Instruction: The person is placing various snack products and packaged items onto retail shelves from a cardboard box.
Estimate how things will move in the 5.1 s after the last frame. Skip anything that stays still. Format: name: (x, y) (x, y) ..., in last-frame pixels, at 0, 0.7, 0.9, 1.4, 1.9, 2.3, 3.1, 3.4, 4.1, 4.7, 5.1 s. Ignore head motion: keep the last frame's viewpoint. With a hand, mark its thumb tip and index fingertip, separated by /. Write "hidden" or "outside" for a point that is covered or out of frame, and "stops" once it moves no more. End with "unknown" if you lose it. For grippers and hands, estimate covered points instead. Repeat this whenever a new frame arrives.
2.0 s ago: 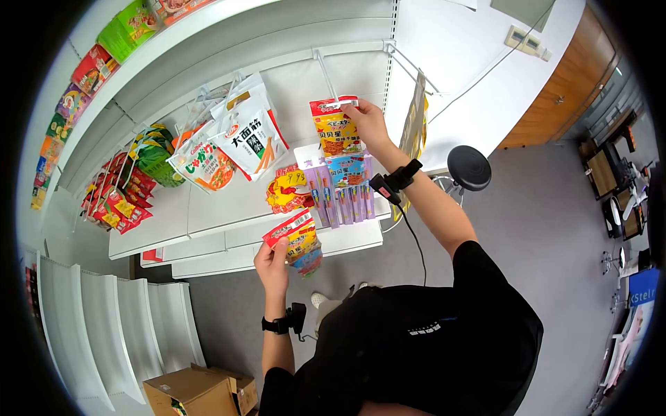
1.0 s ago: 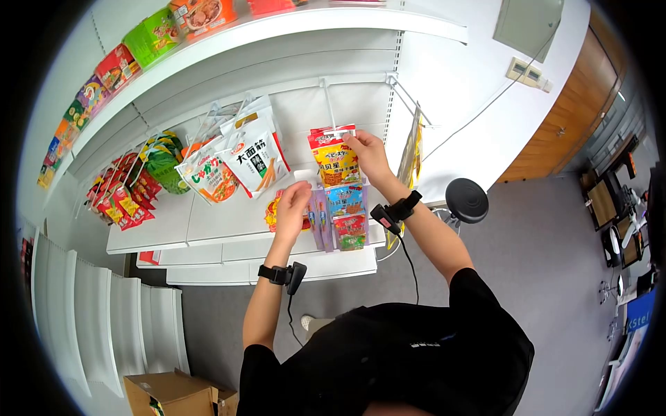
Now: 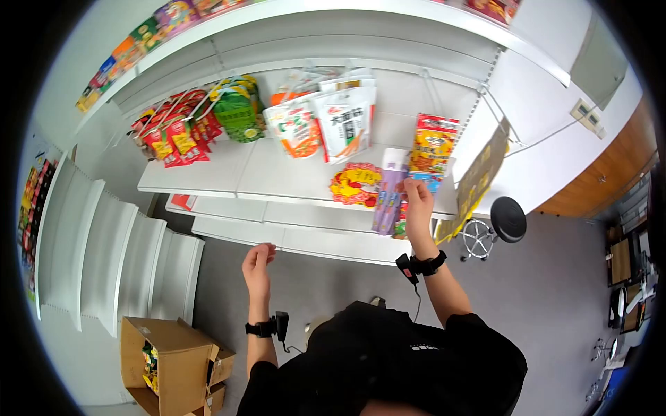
green snack box: hidden (165, 362) (165, 362) (165, 362) (165, 362) (165, 362) (170, 355) (155, 353) (137, 284) (204, 232) (208, 211)
left hand: (263, 248)/(270, 247) (159, 368)/(161, 365) (156, 372)/(159, 369) (134, 351)/(136, 349) (131, 362)/(135, 361) (142, 364)/(149, 367) (157, 350)/(161, 353) (143, 351)/(147, 353) (113, 278)/(118, 278) (118, 259)/(123, 262) (118, 253)/(123, 255)
right hand: (409, 181)/(403, 184) (179, 279)/(181, 281) (165, 281)/(167, 284) (132, 275)/(134, 277) (125, 284)/(127, 286) (121, 296)/(123, 297) (120, 280)/(122, 282) (117, 281)/(119, 284) (117, 266)/(123, 268) (181, 233)/(184, 231) (181, 223)/(187, 212)

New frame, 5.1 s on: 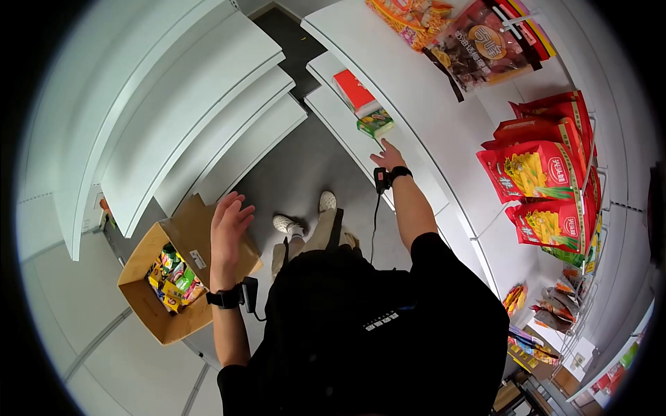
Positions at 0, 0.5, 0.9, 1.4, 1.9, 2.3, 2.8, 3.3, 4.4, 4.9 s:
green Lay's chip bag: (169, 257) (169, 257) (169, 257) (169, 257) (169, 257) (169, 257) (174, 260) (161, 272) (222, 318) (197, 252)
left hand: (235, 204)/(237, 194) (214, 242)/(220, 231) (198, 297)/(204, 286) (171, 313)/(176, 308) (169, 296)/(176, 293) (167, 286)/(172, 284) (165, 275)/(168, 273) (150, 289)/(152, 284) (183, 331)/(192, 330) (176, 311)/(155, 277)
right hand: (370, 156)/(383, 140) (365, 181)/(362, 181) (319, 195)/(314, 196) (237, 246)/(235, 246) (243, 262)/(242, 258) (240, 266)/(241, 261) (259, 274)/(261, 267) (236, 254)/(238, 251) (225, 340)/(199, 308) (187, 261)/(189, 253)

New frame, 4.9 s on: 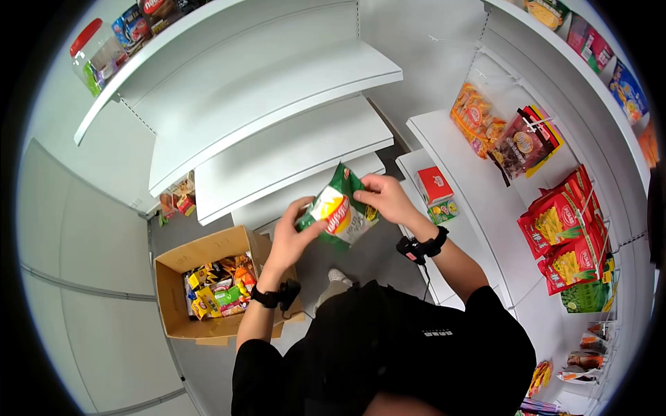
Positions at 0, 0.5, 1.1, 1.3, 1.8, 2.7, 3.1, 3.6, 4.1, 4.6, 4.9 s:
green Lay's chip bag: (338, 212) (314, 158) (294, 128) (317, 46) (340, 22) (338, 28) stops
left hand: (324, 224)/(312, 200) (293, 168)/(279, 144) (275, 126)/(272, 117) (266, 104)/(266, 95) (277, 91)/(273, 87) (281, 133)/(274, 130) (245, 240)/(241, 232) (218, 319)/(223, 315) (203, 301)/(208, 303) (208, 283)/(208, 286) (208, 280)/(212, 283)
right hand: (357, 195)/(358, 194) (334, 142)/(333, 143) (313, 102)/(314, 107) (337, 28)/(336, 33) (357, 8)/(355, 10) (366, 17)/(366, 14) (309, 91)/(304, 89) (252, 235)/(253, 238) (238, 245)/(237, 249) (275, 246)/(274, 249) (286, 255)/(285, 258)

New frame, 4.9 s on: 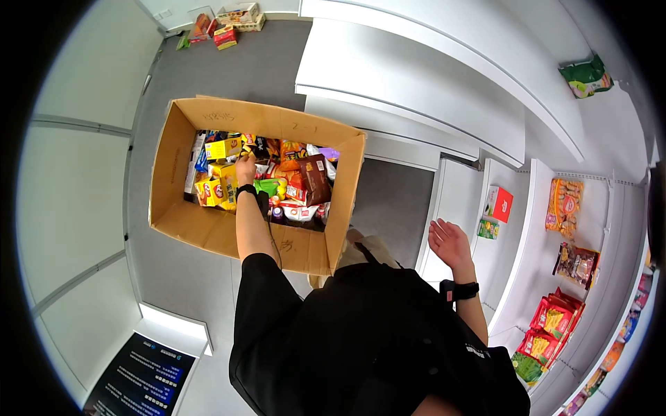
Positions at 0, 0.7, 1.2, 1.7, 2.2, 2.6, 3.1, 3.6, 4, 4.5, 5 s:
black and yellow Lay's chip bag: (257, 147) (259, 172) (423, 254) (513, 311) (535, 294) (548, 251) (572, 185) (611, 113) (598, 89) stops
left hand: (252, 153)/(252, 156) (243, 185)/(250, 186) (405, 310)/(401, 310) (547, 332)/(542, 330) (565, 311)/(568, 302) (576, 258)/(575, 256) (605, 177)/(602, 175) (597, 153)/(593, 149) (592, 148)/(590, 144) (589, 149)/(586, 145) (567, 170)/(564, 164)
right hand: (449, 223)/(439, 221) (427, 211)/(413, 208) (464, 288)/(458, 232) (515, 340)/(513, 310) (538, 322)/(540, 301) (556, 281)/(556, 263) (587, 216)/(586, 202) (623, 137)/(618, 130) (616, 114)/(609, 103) (618, 117)/(612, 107) (617, 149)/(611, 138)

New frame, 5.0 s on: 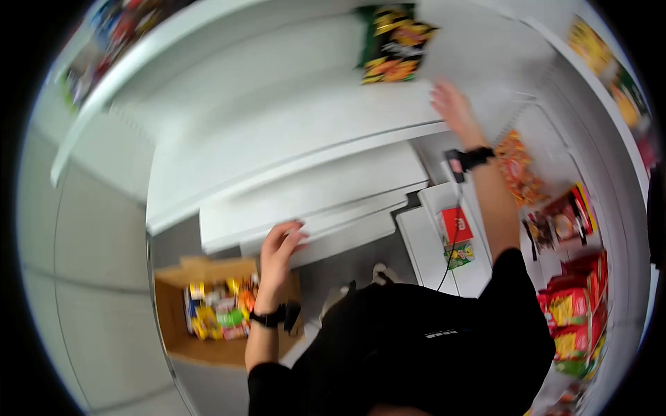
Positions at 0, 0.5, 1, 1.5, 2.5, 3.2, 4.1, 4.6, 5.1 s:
yellow Q cake box: (202, 328) (202, 328) (202, 328) (202, 328) (200, 321) (206, 333) (371, 396) (429, 356) (446, 295)
left hand: (295, 232)/(299, 225) (296, 334)/(300, 329) (297, 380)/(297, 375) (234, 369)/(233, 363) (200, 324)/(192, 320) (194, 334)/(199, 322) (382, 413)/(383, 389) (422, 377)/(423, 364) (447, 307)/(438, 295)
right hand: (445, 82)/(438, 78) (398, 246)/(380, 247) (415, 330)/(398, 329) (381, 355)/(367, 350) (305, 387)/(304, 376) (241, 367)/(247, 352) outside/(386, 413) (446, 392)/(462, 361) (447, 318)/(452, 306)

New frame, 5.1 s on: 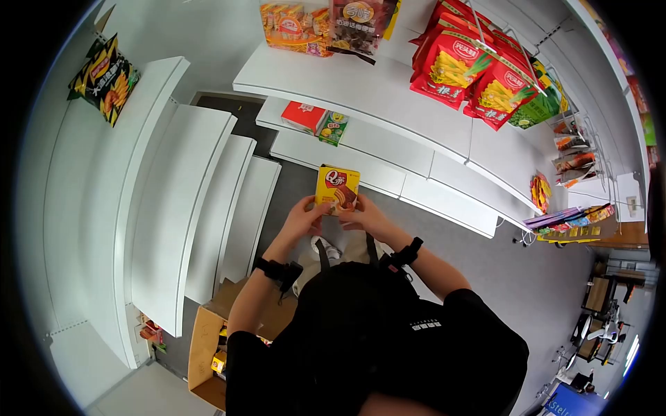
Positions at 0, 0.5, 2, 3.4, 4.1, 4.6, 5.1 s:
yellow Q cake box: (337, 189) (362, 153) (372, 145) stops
long yellow open carton: (253, 381) (253, 381) (253, 381) (245, 391) (251, 393) (285, 395) (279, 400)
left hand: (328, 206)/(319, 200) (295, 207)/(284, 204) outside/(288, 408) (234, 390)/(233, 398) outside/(254, 411) (276, 410)/(290, 399) (281, 413)/(292, 401)
right hand: (343, 214)/(343, 196) (362, 169)/(357, 158) (264, 359)/(269, 356) (214, 346)/(227, 353) (248, 385)/(252, 378) (271, 412)/(269, 409) outside

